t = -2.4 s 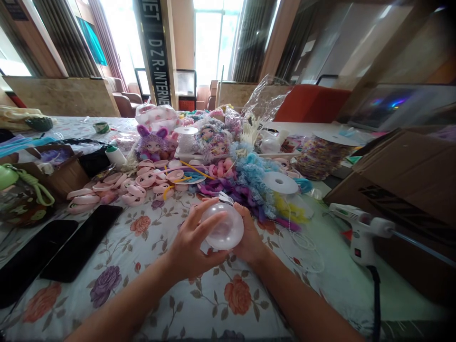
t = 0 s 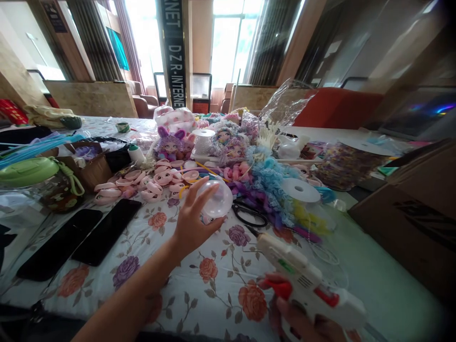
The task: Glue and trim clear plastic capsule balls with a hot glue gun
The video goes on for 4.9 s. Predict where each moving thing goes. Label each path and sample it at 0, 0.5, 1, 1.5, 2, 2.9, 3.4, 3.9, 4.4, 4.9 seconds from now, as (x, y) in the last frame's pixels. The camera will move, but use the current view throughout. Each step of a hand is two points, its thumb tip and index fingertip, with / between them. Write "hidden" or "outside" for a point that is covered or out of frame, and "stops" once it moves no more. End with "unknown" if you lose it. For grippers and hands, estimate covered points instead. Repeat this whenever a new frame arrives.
clear plastic capsule ball with white ribbon: (215, 199) (219, 204) (220, 204) (220, 205) (220, 205) (221, 206) (221, 206) (211, 197) (221, 209) (226, 212)
white hot glue gun: hidden (276, 273) (276, 273) (275, 272) (275, 272) (280, 272) (282, 272) (336, 274) (391, 240) (402, 242)
left hand: (221, 214)/(218, 186) (221, 216)/(225, 191) (221, 216)/(227, 192) (221, 216)/(227, 193) (222, 216)/(227, 192) (223, 218)/(226, 193) (223, 219)/(226, 193) (223, 210)/(204, 178) (232, 220)/(217, 188) (236, 229)/(224, 192)

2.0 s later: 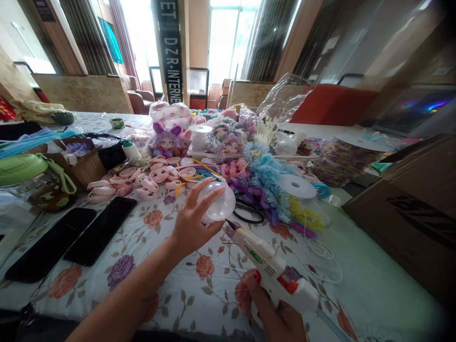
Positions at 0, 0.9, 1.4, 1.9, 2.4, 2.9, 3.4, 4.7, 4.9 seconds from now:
clear plastic capsule ball with white ribbon: (217, 201) (218, 202) (218, 203) (209, 194) (218, 206) (223, 209) (226, 213) stops
white hot glue gun: (273, 270) (278, 269) (280, 269) (334, 269) (386, 234) (396, 237) stops
left hand: (219, 213)/(224, 189) (220, 215)/(224, 190) (220, 216)/(224, 190) (220, 206)/(201, 175) (230, 217)/(214, 185) (234, 226)/(221, 189) (234, 231)/(228, 192) stops
right hand: (246, 268)/(244, 292) (246, 270)/(249, 300) (250, 267)/(248, 292) (297, 267)/(290, 269) (365, 238)/(371, 248) (284, 236)/(283, 215) (233, 233)/(230, 193) (235, 228)/(231, 194) (235, 227)/(232, 194)

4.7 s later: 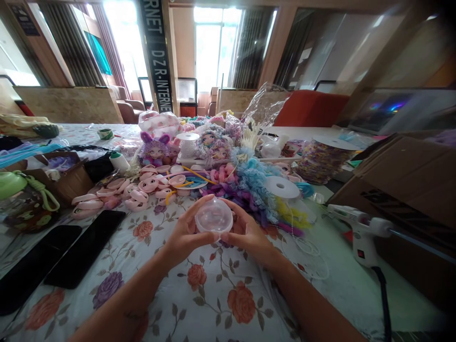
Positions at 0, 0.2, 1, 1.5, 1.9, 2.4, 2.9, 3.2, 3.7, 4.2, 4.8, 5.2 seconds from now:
left hand: (221, 235)/(214, 197) (221, 235)/(214, 195) (219, 230)/(209, 194) (218, 230)/(211, 194) (222, 233)/(208, 191) (217, 231)/(208, 192) (212, 230)/(208, 195) (212, 231)/(208, 195) (215, 229)/(208, 198) (218, 231)/(209, 198) (211, 220)/(209, 197) (223, 236)/(210, 198)

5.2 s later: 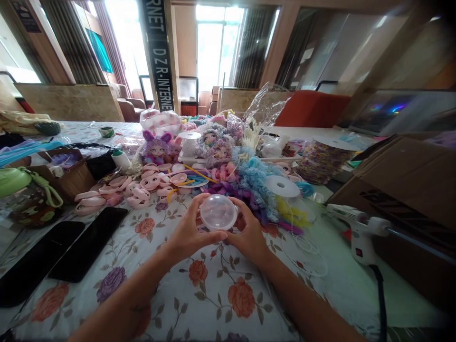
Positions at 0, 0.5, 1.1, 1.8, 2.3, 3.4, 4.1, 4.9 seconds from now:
clear plastic capsule ball with white ribbon: (219, 213) (219, 215) (219, 215) (222, 219) (222, 211) (216, 216) (219, 211) (228, 208)
left hand: (225, 233)/(211, 196) (221, 233)/(212, 198) (214, 230)/(212, 195) (205, 207)/(207, 202) (225, 233)/(212, 197) (206, 216)/(212, 216) (210, 212)/(209, 202) (175, 189)/(176, 191)
right hand: (214, 233)/(226, 199) (213, 235)/(224, 200) (217, 237)/(224, 201) (225, 243)/(223, 200) (219, 228)/(225, 197) (219, 220)/(213, 212) (219, 219)/(217, 207) (222, 225)/(239, 192)

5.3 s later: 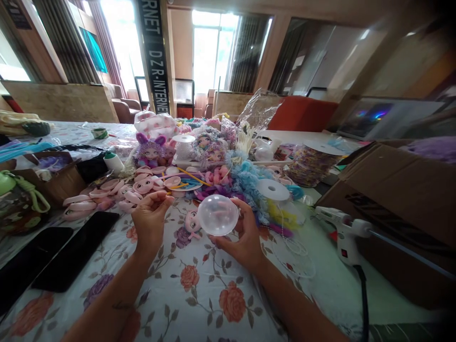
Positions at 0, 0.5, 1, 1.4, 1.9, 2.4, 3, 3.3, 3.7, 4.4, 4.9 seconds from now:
clear plastic capsule ball with white ribbon: (218, 215) (216, 214) (213, 213) (212, 217) (211, 221) (213, 216) (194, 204) (193, 209) (195, 208) (193, 207) (184, 201)
left hand: (174, 196)/(166, 194) (170, 195)/(172, 197) (188, 200)/(196, 197) (196, 210)/(198, 201) (171, 194)/(173, 199) (211, 226)/(206, 200) (195, 213)/(192, 190) (190, 207)/(195, 193) (187, 200)/(196, 196) (191, 205)/(194, 195) (183, 199)/(182, 186)
right hand: (211, 236)/(229, 201) (209, 235)/(234, 193) (209, 232)/(230, 192) (205, 237)/(220, 200) (202, 240)/(221, 205) (205, 234)/(228, 205) (212, 224)/(214, 215) (212, 229)/(208, 228) (215, 233)/(206, 233) (213, 234)/(203, 234) (240, 224)/(238, 219)

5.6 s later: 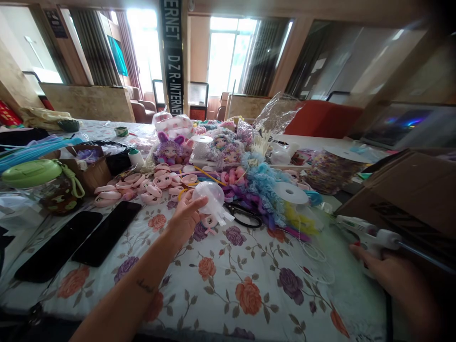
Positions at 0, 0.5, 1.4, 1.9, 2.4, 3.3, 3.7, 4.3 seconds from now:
clear plastic capsule ball with white ribbon: (209, 198) (204, 196) (202, 197) stops
white hot glue gun: (370, 238) (274, 260) (240, 235) (240, 235) (240, 236) (241, 238) stops
left hand: (207, 196)/(205, 190) (205, 194)/(198, 190) (203, 193)/(196, 190) (203, 192)/(199, 189) (203, 193)/(199, 189) (202, 192)/(197, 188) stops
right hand: (347, 244)/(373, 263) (251, 273)/(246, 274) (227, 248)/(229, 275) (227, 248)/(223, 266) (226, 248)/(229, 275) (227, 250)/(232, 283) (227, 252)/(233, 284) (229, 254)/(232, 284)

